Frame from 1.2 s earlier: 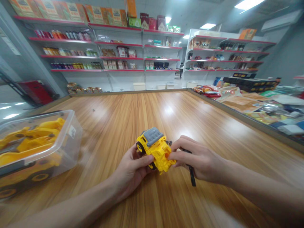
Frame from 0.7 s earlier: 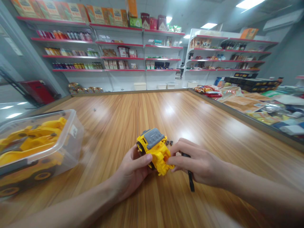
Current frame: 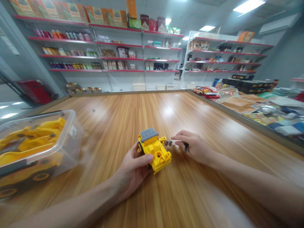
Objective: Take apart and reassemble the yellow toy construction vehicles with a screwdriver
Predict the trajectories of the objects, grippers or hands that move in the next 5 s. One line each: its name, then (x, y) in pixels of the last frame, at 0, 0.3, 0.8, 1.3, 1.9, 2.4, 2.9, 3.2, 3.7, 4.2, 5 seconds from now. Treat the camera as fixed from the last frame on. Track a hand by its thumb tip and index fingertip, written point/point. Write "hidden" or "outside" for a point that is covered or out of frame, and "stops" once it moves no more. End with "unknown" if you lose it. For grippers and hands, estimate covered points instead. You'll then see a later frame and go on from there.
black screwdriver: (186, 146) (181, 147) (191, 150) (184, 162) (183, 152) (179, 153) (178, 157) (174, 157) (178, 157) (176, 157) (174, 159)
small grey screw: (171, 144) (170, 143) (171, 152) (168, 156) (165, 161) (164, 161) (164, 160) (163, 158) (163, 160) stops
left hand: (155, 154)/(154, 140) (157, 161)/(155, 141) (164, 165)/(155, 141) (167, 170)/(158, 143) (162, 163)/(154, 141) (162, 163)/(154, 142) (162, 160)/(154, 141) stops
right hand: (179, 142)/(172, 141) (176, 146)/(171, 146) (174, 154)/(175, 152) (168, 174)/(174, 163) (182, 157)/(180, 153) (179, 157)/(173, 154) (181, 159)/(172, 156) (183, 162)/(172, 160) (183, 158)/(171, 156) (185, 157)/(171, 154) (182, 163)/(170, 154)

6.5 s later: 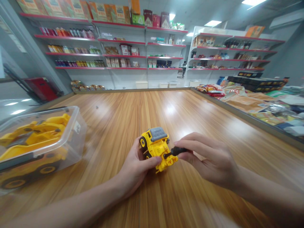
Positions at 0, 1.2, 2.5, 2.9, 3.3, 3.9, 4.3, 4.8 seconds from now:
yellow toy truck with grey cab roof: (157, 148) (149, 144) (149, 145) (149, 145) (152, 145) (152, 147) (151, 147) (144, 138)
black screwdriver: (177, 151) (174, 148) (176, 151) (175, 151) (176, 149) (181, 150) (179, 149) (161, 123)
left hand: (162, 156)/(155, 137) (158, 151)/(144, 133) (159, 154)/(144, 134) (159, 154)/(144, 134) (153, 149)/(150, 135) (157, 156)/(157, 142) (159, 155)/(158, 141) (147, 140)/(146, 131)
right hand: (184, 153)/(175, 145) (178, 153)/(173, 146) (176, 155)/(173, 145) (176, 154)/(172, 147) (177, 154)/(171, 144) (178, 155)/(177, 147) (180, 156)/(177, 147) (158, 124)/(151, 118)

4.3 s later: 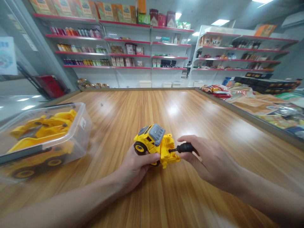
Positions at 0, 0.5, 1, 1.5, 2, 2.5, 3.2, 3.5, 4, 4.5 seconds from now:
yellow toy truck with grey cab roof: (155, 145) (148, 135) (149, 134) (148, 136) (148, 135) (145, 133) (156, 157) (164, 157) (168, 163) (166, 166)
black screwdriver: (183, 148) (165, 121) (161, 113) (157, 117) (157, 116) (159, 115) (185, 129) (199, 136) (224, 150) (216, 156)
yellow toy crane boom: (168, 137) (168, 137) (168, 137) (168, 137) (168, 137) (168, 137) (162, 125) (160, 121) (200, 133) (195, 127)
left hand: (162, 153)/(161, 139) (150, 137)/(150, 129) (146, 134)/(150, 130) (147, 138)/(150, 126) (145, 136)/(149, 126) (146, 135)/(144, 124) (147, 150)/(163, 145) (159, 162)/(162, 145) (166, 168)/(164, 148) (162, 170)/(169, 156)
right hand: (184, 155)/(180, 147) (162, 122)/(155, 116) (156, 113)/(151, 104) (155, 118)/(148, 108) (157, 114)/(151, 106) (157, 113)/(155, 108) (158, 138)/(160, 137) (165, 127)/(164, 125) (197, 130)/(187, 113) (190, 135)/(182, 138)

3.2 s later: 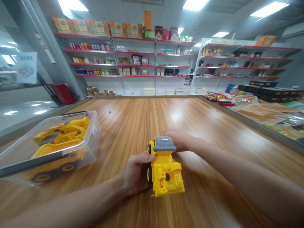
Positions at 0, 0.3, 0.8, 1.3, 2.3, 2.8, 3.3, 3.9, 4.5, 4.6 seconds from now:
yellow toy truck with grey cab roof: (164, 166) (172, 167) (175, 173) (174, 176) (172, 178) (173, 178) (172, 177) (171, 176) (170, 174) (170, 174)
black screwdriver: (192, 140) (205, 147) (231, 161) (224, 168) (223, 184) (223, 183) (221, 187) (217, 192) hidden hidden
yellow toy crane boom: (169, 134) (167, 130) (206, 144) (201, 138) (194, 164) (195, 156) (191, 158) (189, 160) (186, 160) (187, 160)
left hand: (155, 159)/(170, 154) (168, 172)/(170, 154) (174, 178)/(171, 158) (170, 180)/(176, 166) (178, 186)/(181, 181) (176, 189)/(183, 180) (178, 190)/(182, 182) (180, 189)/(183, 183) (178, 186)/(183, 181) (177, 185)/(183, 180)
right hand: (164, 146)/(166, 146) (171, 136)/(171, 134) (204, 140)/(193, 123) (197, 146)/(188, 147) (196, 172)/(188, 169) (197, 166)/(192, 159) (191, 162)/(180, 155) (188, 161)/(180, 156) (182, 163)/(181, 165) (182, 161)/(180, 162)

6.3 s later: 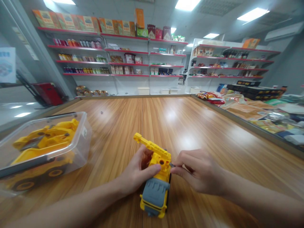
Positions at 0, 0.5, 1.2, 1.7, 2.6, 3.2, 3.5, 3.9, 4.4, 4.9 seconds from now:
yellow toy truck with grey cab roof: (157, 185) (161, 187) (162, 188) (164, 192) (164, 200) (160, 186) (160, 185) (160, 186) (163, 190) (168, 192)
black screwdriver: (188, 168) (187, 165) (186, 162) (188, 160) (181, 165) (182, 157) (192, 154) (202, 152) (180, 155) (177, 158)
yellow toy crane boom: (153, 146) (151, 149) (154, 149) (154, 156) (153, 184) (147, 172) (147, 171) (146, 171) (150, 176) (154, 180)
small grey screw: (172, 165) (169, 163) hidden hidden hidden (161, 153) (161, 153) (161, 152) (163, 156) (165, 157)
left hand: (160, 166)/(162, 153) (164, 177)/(165, 159) (166, 195)/(170, 157) (165, 199)/(172, 151) (165, 218)/(178, 157) (163, 167)/(160, 153) (164, 166)/(162, 153) (163, 167)/(162, 155) (166, 170)/(166, 157) (166, 174)/(169, 159)
right hand: (174, 169)/(178, 170) (169, 167)/(177, 172) (167, 170)/(170, 162) (172, 172)/(180, 168) (172, 171)/(172, 173) (176, 148)/(170, 148) (183, 162)/(174, 162) (206, 156)/(194, 151) (175, 157)/(174, 158) (174, 160)/(171, 162)

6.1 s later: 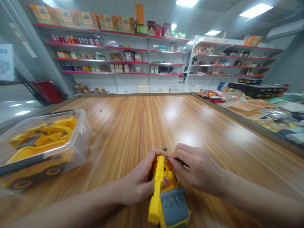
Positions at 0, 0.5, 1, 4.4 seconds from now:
right hand: (173, 162)/(173, 166) (175, 163)/(173, 164) (174, 162)/(171, 164) (171, 166)/(167, 170)

